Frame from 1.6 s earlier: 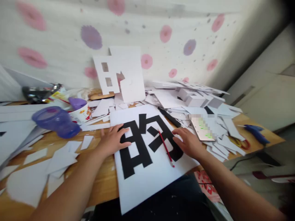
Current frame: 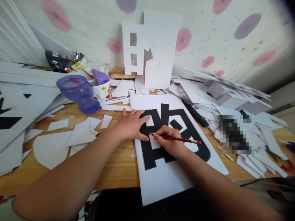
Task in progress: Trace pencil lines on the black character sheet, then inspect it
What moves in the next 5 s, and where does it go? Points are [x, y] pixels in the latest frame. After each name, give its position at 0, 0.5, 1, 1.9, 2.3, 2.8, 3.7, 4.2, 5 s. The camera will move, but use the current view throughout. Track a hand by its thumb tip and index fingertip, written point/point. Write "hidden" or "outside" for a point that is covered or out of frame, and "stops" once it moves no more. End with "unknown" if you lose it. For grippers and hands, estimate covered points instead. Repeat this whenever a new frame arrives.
red pencil: [176, 139] [169, 138] [173, 139] [178, 141] [180, 143] [182, 143] [188, 138] [188, 147] [187, 161]
left hand: [149, 141]/[150, 118] [148, 131]/[148, 117] [148, 127]/[149, 118] [151, 135]/[149, 118] [152, 137]/[150, 118] [152, 137]/[150, 118] [151, 135]/[149, 117] [149, 130]/[148, 116] [152, 136]/[150, 117]
right hand: [155, 136]/[158, 138] [154, 135]/[157, 137] [156, 136]/[158, 138] [157, 139]/[160, 142] [158, 141]/[162, 145] [159, 144]/[163, 148] [169, 137]/[173, 139] unknown

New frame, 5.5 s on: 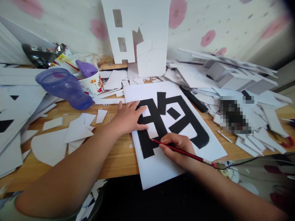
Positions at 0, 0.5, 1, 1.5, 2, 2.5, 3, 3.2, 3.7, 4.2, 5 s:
red pencil: [183, 152] [185, 152] [190, 150] [187, 142] [181, 126] [181, 127] [182, 130] [183, 130] [185, 131] [188, 131] [180, 130]
left hand: [148, 128]/[146, 108] [150, 134]/[149, 110] stops
right hand: [162, 145]/[163, 148] [164, 145]/[165, 148] [168, 142]/[170, 146] [167, 133]/[169, 135] [164, 124]/[167, 125] [163, 125]/[164, 126] [164, 127]/[166, 129] [164, 127]/[167, 130] [166, 129]/[169, 132] [167, 131]/[173, 135] [162, 127]/[165, 128]

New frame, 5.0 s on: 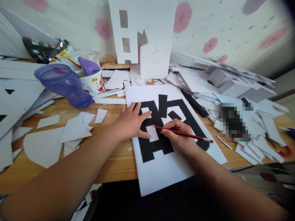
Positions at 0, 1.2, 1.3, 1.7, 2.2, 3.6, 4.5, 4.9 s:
red pencil: [182, 134] [176, 138] [177, 137] [182, 135] [189, 124] [200, 153] [202, 167] [209, 171]
left hand: [151, 137]/[150, 112] [146, 129]/[149, 114] [146, 129]/[149, 114] [145, 129]/[149, 114] [145, 128]/[149, 114] [165, 149]/[162, 124] [161, 140]/[160, 123] [147, 118]/[151, 118]
right hand: [163, 130]/[166, 131] [159, 132]/[159, 134] [160, 131]/[160, 134] [163, 130]/[164, 132] [173, 120]/[177, 123] [181, 141]/[172, 135] [192, 174]/[186, 154] [196, 181]/[187, 154]

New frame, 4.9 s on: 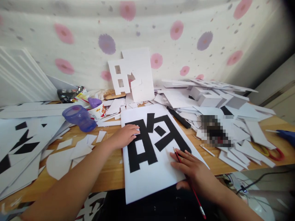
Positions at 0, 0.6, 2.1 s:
red pencil: [188, 179] [179, 186] [175, 172]
right hand: [176, 190]/[170, 165] [172, 182]/[166, 173] [169, 186]/[167, 175]

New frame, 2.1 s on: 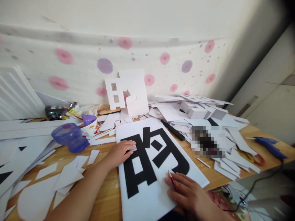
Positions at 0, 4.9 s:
red pencil: [177, 190] [188, 200]
left hand: [132, 151]/[137, 149] [135, 156]/[139, 149]
right hand: [172, 209]/[169, 195] [177, 197]/[173, 192]

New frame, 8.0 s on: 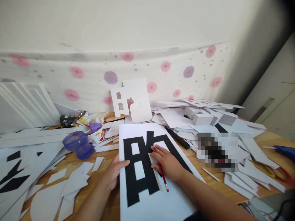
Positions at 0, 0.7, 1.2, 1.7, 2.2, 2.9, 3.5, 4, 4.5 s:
red pencil: [161, 169] [184, 152] [190, 151] [191, 151] [190, 151] [190, 150] [191, 149] [192, 150] [193, 151]
white sheet with black Chinese character: [154, 166] [141, 161] [147, 159] [147, 161] [149, 160] [147, 160] [148, 155] [148, 157] [148, 159]
left hand: [133, 161]/[131, 152] [114, 162]/[114, 149] [121, 158]/[121, 146] [121, 159]/[123, 148] [122, 159]/[123, 151] [122, 158]/[121, 150] [126, 155]/[123, 149] [124, 158]/[122, 149] [123, 157]/[124, 149]
right hand: [152, 166]/[150, 156] [172, 146]/[172, 141] [176, 150]/[178, 150] stops

